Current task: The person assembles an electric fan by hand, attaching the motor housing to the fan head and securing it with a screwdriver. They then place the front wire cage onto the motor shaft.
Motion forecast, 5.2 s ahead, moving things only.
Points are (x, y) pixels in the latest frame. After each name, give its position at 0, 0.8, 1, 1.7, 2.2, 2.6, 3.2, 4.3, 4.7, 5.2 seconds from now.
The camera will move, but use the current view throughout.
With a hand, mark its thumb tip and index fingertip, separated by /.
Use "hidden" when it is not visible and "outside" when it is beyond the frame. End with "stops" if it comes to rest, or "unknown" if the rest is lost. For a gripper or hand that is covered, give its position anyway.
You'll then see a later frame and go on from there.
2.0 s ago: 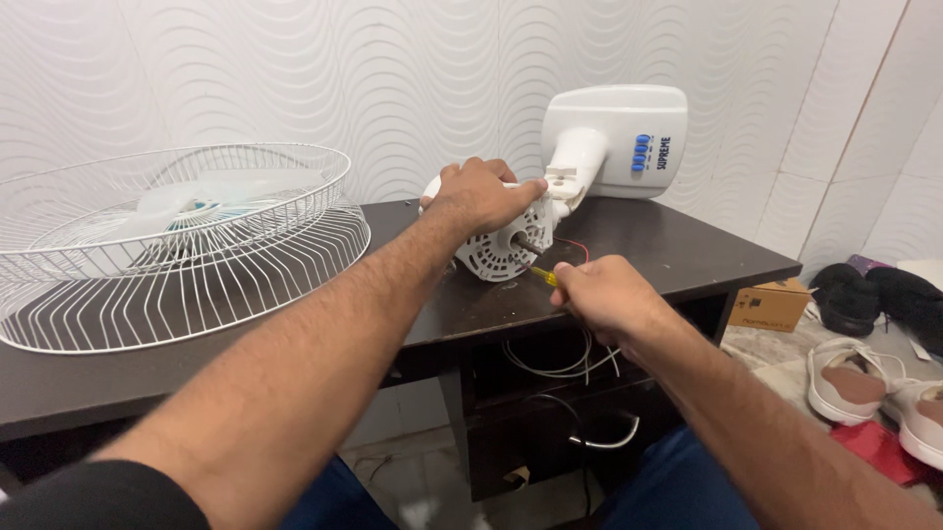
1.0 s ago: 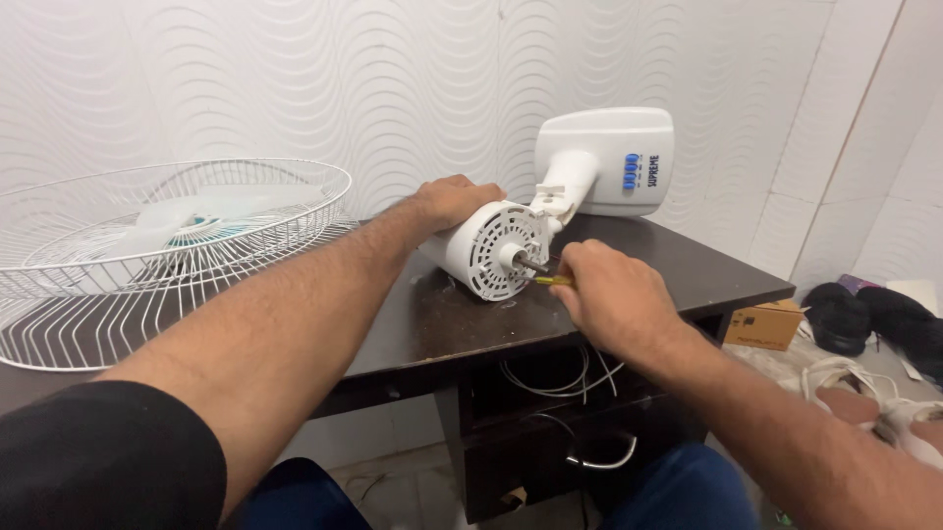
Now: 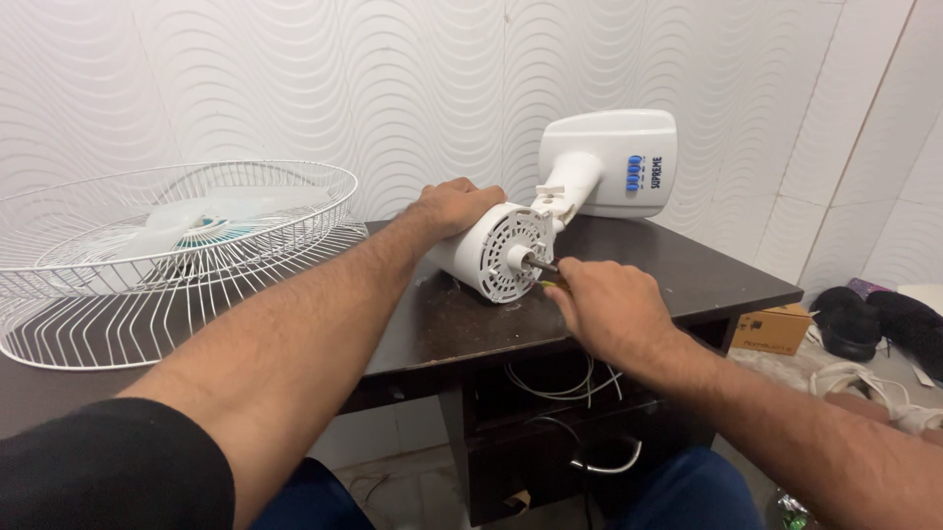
white table fan body with motor and base: (560, 197) (555, 197) (557, 198) (552, 195) (558, 195) (559, 200) (555, 192) (540, 194) stops
yellow-handled screwdriver: (551, 286) (547, 287) (547, 286) (547, 279) (550, 282) (554, 291) hidden (563, 242) hidden hidden
left hand: (501, 199)/(479, 201) (499, 196)/(477, 198) (498, 198)/(476, 198) (496, 195)/(477, 197) (498, 199)/(475, 195) (496, 197)/(480, 202) (515, 238)/(518, 201) (456, 221)/(442, 185) (451, 212)/(447, 185) (456, 215)/(454, 187)
right hand: (553, 296)/(576, 292) (556, 294)/(572, 289) (547, 289)/(561, 295) (553, 286)/(561, 272) (544, 283)/(558, 306) (553, 287)/(563, 311) (586, 197)/(587, 224) (569, 195)/(573, 175) (545, 224)/(545, 204) (542, 223)/(550, 210)

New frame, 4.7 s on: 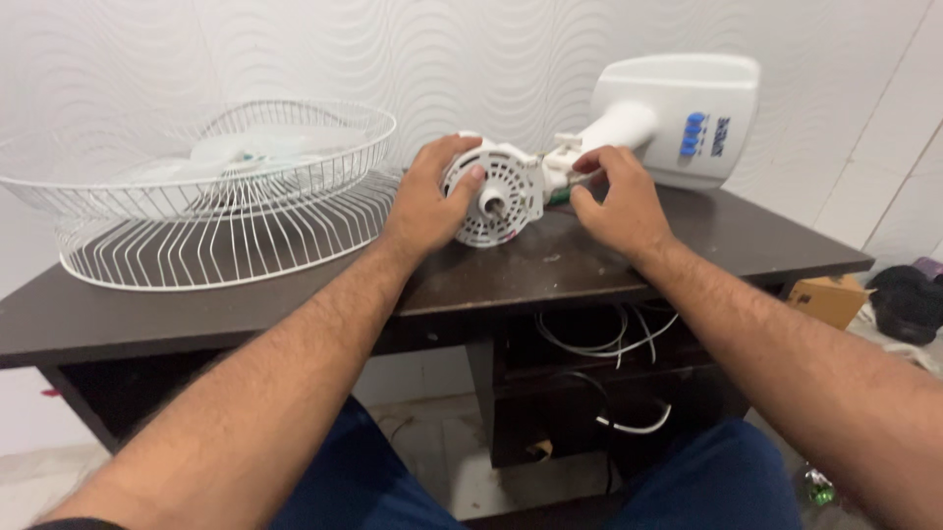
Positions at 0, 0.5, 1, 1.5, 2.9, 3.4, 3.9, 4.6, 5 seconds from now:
left hand: (475, 173)/(473, 142) (482, 176)/(481, 145) (480, 175)/(477, 144) (482, 174)/(479, 144) (477, 175)/(475, 143) (473, 180)/(469, 148) (474, 178)/(471, 145) (479, 177)/(476, 145) (406, 176)/(406, 158)
right hand: (578, 191)/(580, 168) (575, 189)/(585, 176) (578, 180)/(587, 175) (578, 185)/(587, 180) (580, 184)/(590, 179) (577, 187)/(587, 181) (575, 185)/(585, 180) (575, 184)/(581, 177) (587, 171)/(595, 146)

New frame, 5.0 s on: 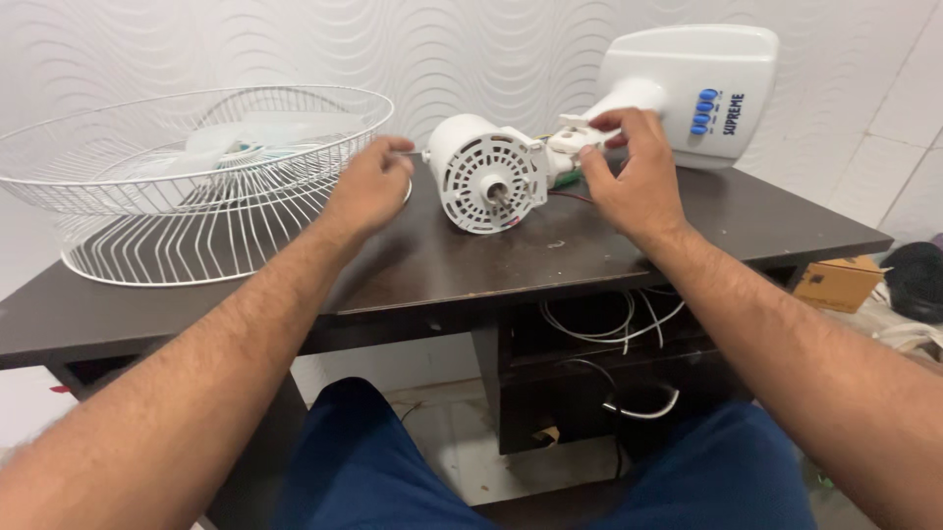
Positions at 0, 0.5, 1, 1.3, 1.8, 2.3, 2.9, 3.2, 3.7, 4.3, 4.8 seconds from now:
white table fan body with motor and base: (581, 137) (581, 137) (581, 137) (581, 137) (581, 137) (581, 137) (568, 146) (572, 148) (576, 120) (588, 115) (575, 118)
left hand: (406, 160)/(406, 143) (449, 207)/(430, 146) (457, 212)/(433, 149) (457, 212)/(432, 151) (457, 211)/(433, 149) (456, 210)/(431, 150) (490, 198)/(475, 112) (500, 221)/(515, 200) (486, 97)/(487, 92) (489, 98)/(479, 53) (429, 85)/(417, 73)
right hand: (588, 151)/(596, 126) (565, 186)/(568, 120) (555, 192)/(562, 135) (556, 187)/(561, 133) (554, 187)/(559, 132) (552, 188)/(557, 132) (549, 188)/(542, 138) (553, 193)/(548, 144) (567, 165)/(555, 123) (498, 154)/(492, 67) (471, 105)/(467, 75)

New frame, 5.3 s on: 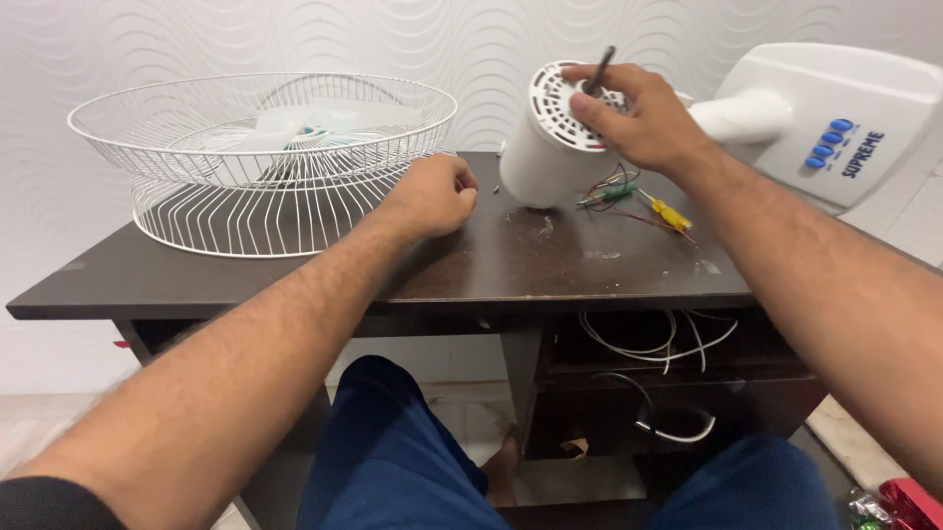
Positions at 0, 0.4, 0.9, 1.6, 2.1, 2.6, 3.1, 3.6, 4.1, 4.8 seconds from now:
white table fan body with motor and base: (669, 125) (688, 130) (688, 129) (645, 124) (643, 125) (640, 120) (632, 125) (632, 127) (626, 130) (633, 126)
small metal screw: (497, 190) hidden hidden hidden hidden hidden (576, 32) hidden hidden (602, 167)
left hand: (468, 195)/(469, 194) (480, 199)/(481, 189) (474, 180)/(474, 171) outside/(537, 10) (556, 3)/(554, 43) (547, 89)/(538, 68) (553, 127)/(510, 81) (536, 116)/(520, 112) (533, 96)/(525, 95) (518, 82)/(511, 84)
right hand: (573, 104)/(566, 77) (597, 123)/(587, 88) (594, 139)/(585, 94) (569, 61)/(548, 33) (561, 16)/(559, 19) (592, 4)/(591, 27) (587, 18)/(583, 37) (568, 27)/(559, 19) (558, 88)/(552, 84) (620, 152)/(606, 186)

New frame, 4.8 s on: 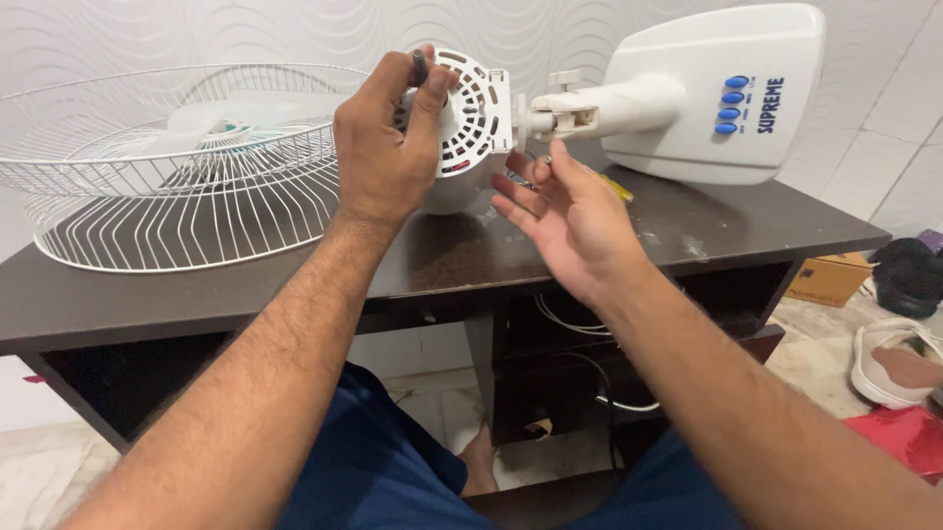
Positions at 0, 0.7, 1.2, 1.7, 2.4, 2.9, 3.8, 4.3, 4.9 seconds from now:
white table fan body with motor and base: (572, 115) (577, 116) (570, 102) (566, 97) (592, 122) (568, 87) (554, 76) (531, 75) (531, 70)
small metal screw: (547, 159) (556, 133) (551, 107) (548, 109) (590, 97) (619, 89) (571, 88) (540, 87) (516, 92)
left hand: (443, 71)/(438, 74) (479, 156)/(441, 96) (505, 165)/(461, 114) (540, 72)/(520, 57) (553, 161)/(557, 107) (559, 94)/(551, 60) (545, 76)/(518, 46) (510, 57)/(478, 41) (501, 53)/(469, 34)
right hand: (562, 143)/(551, 180) (566, 120)/(554, 148) (563, 101)/(542, 121) (557, 96)/(543, 122) (597, 145)/(587, 158) (619, 84)/(607, 97) (586, 92)/(567, 121) (544, 90)/(544, 88) (530, 91)/(516, 85)

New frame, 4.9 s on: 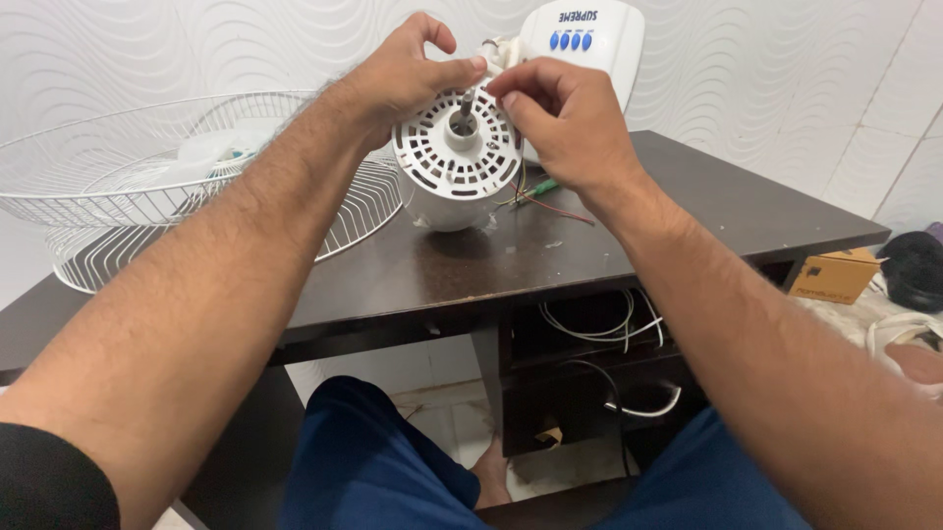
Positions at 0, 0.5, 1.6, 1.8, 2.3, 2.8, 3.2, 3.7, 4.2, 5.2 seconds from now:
white table fan body with motor and base: (511, 78) (506, 69) (496, 72) stops
right hand: (508, 98)/(495, 94) (506, 75)/(501, 68) (474, 102)/(480, 93) (475, 113)/(479, 101) (475, 118)/(474, 103) (472, 112)/(470, 104) (472, 122)/(458, 106) (470, 111)/(457, 92) (471, 106)/(474, 86) (650, 126)/(654, 143)

